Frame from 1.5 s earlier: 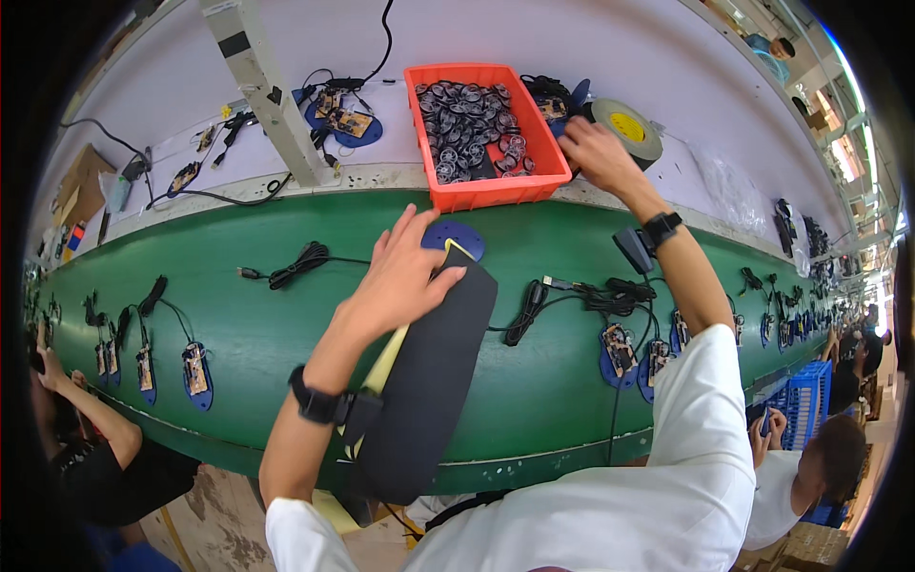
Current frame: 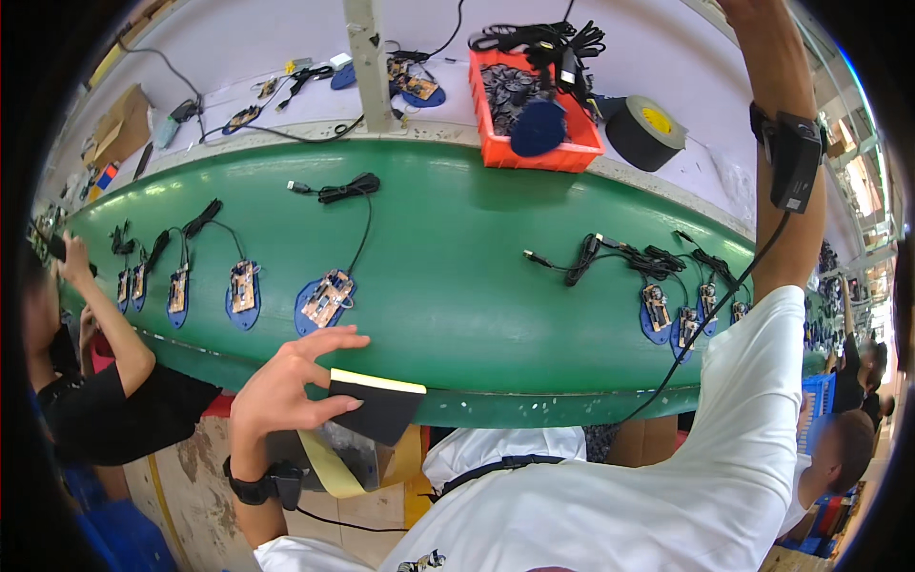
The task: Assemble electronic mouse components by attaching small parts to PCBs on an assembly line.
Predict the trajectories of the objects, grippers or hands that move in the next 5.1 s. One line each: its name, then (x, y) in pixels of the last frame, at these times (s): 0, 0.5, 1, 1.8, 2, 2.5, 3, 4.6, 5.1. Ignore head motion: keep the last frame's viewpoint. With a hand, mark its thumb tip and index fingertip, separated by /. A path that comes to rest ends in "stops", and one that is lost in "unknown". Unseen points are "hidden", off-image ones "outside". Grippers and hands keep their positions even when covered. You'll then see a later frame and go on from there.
black foam sheet with yellow backing: (372, 406) (413, 364) (436, 389) (494, 421) (536, 415) (442, 353) (411, 372) (475, 399) (535, 414)
blue mouse base with PCB and cable: hidden hidden (469, 241) (469, 241) (441, 251) (637, 131) (520, 339) (464, 309) (435, 310)
blue mouse base with PCB and cable: hidden hidden (469, 338) (469, 338) (520, 352) (442, 271) (386, 280) stops
blue mouse base with PCB and cable: hidden hidden (683, 244) (591, 329) stops
left hand: (350, 409)/(334, 394) (393, 343)/(404, 327) (417, 368)/(418, 350) (472, 427)/(457, 415) (515, 429)/(505, 417) (443, 311)/(437, 297) (404, 339)/(409, 328) (474, 381)/(466, 366) (545, 396)/(539, 380)

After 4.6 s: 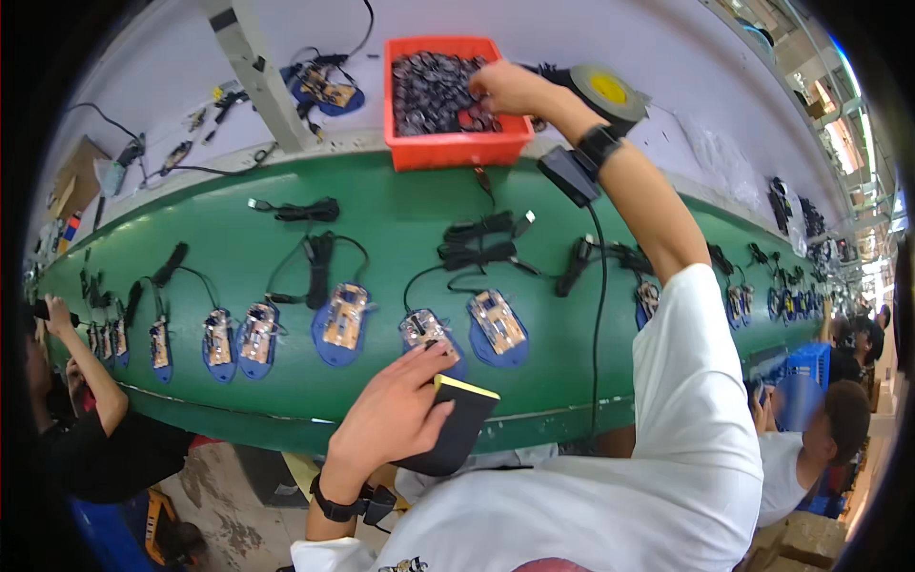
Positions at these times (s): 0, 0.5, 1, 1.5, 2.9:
black foam sheet with yellow backing: (450, 425) (510, 435) (498, 428) (487, 421) (442, 412)
blue mouse base with PCB and cable: (426, 337) (397, 343) stops
blue mouse base with PCB and cable: (497, 326) (497, 326) (477, 348) (474, 342) (475, 339)
left hand: (447, 407)/(437, 392) (519, 416)/(512, 399) (490, 429)/(471, 416) (474, 420)/(452, 408) (428, 401)/(415, 392)
right hand: (478, 109)/(473, 97) (480, 94)/(468, 84) (474, 108)/(465, 98) (509, 231)/(496, 212) (459, 423)/(453, 372)

